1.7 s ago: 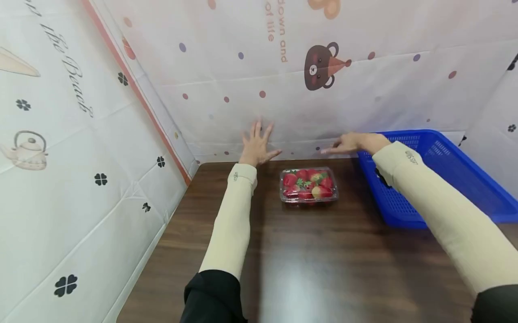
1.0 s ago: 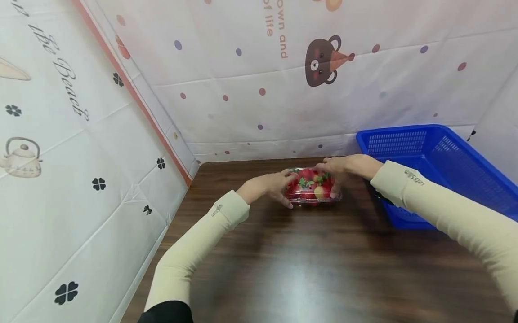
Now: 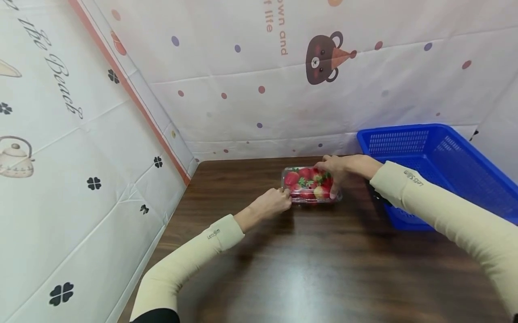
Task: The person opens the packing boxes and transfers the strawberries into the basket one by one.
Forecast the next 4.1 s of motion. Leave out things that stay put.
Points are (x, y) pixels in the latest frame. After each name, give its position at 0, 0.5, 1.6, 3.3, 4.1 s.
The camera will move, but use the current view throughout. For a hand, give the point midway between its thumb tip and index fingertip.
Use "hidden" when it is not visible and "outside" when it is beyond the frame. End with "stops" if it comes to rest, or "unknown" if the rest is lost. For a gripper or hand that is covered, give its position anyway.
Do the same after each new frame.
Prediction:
right hand: (324, 183) (324, 184) (324, 183) (339, 193) (341, 187)

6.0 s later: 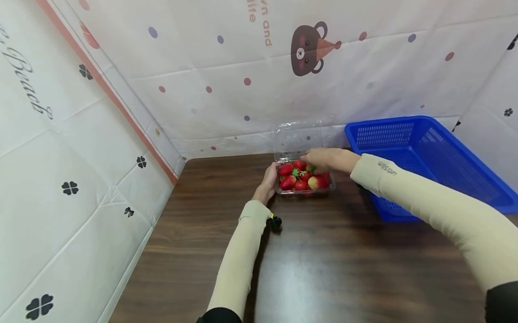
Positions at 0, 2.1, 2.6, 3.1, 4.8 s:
red strawberry with green leaves: (311, 167) (367, 150) (366, 156) stops
round red strawberry: hidden (337, 189) (337, 189) (333, 187) (373, 157)
left hand: (285, 165) (280, 174) (279, 176) (273, 176) (282, 175)
right hand: (310, 170) (371, 155) (347, 137) (339, 189) (378, 158)

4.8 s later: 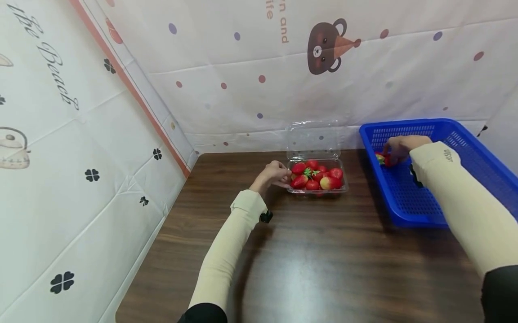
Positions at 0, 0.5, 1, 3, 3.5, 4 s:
plump red strawberry: (337, 174) (337, 174) (332, 172) hidden (402, 166) hidden

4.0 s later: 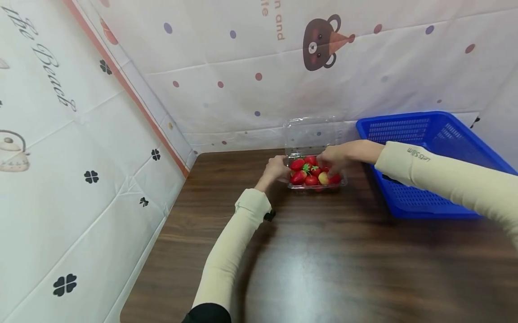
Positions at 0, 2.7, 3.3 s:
right hand: (329, 176) (324, 170) (317, 175)

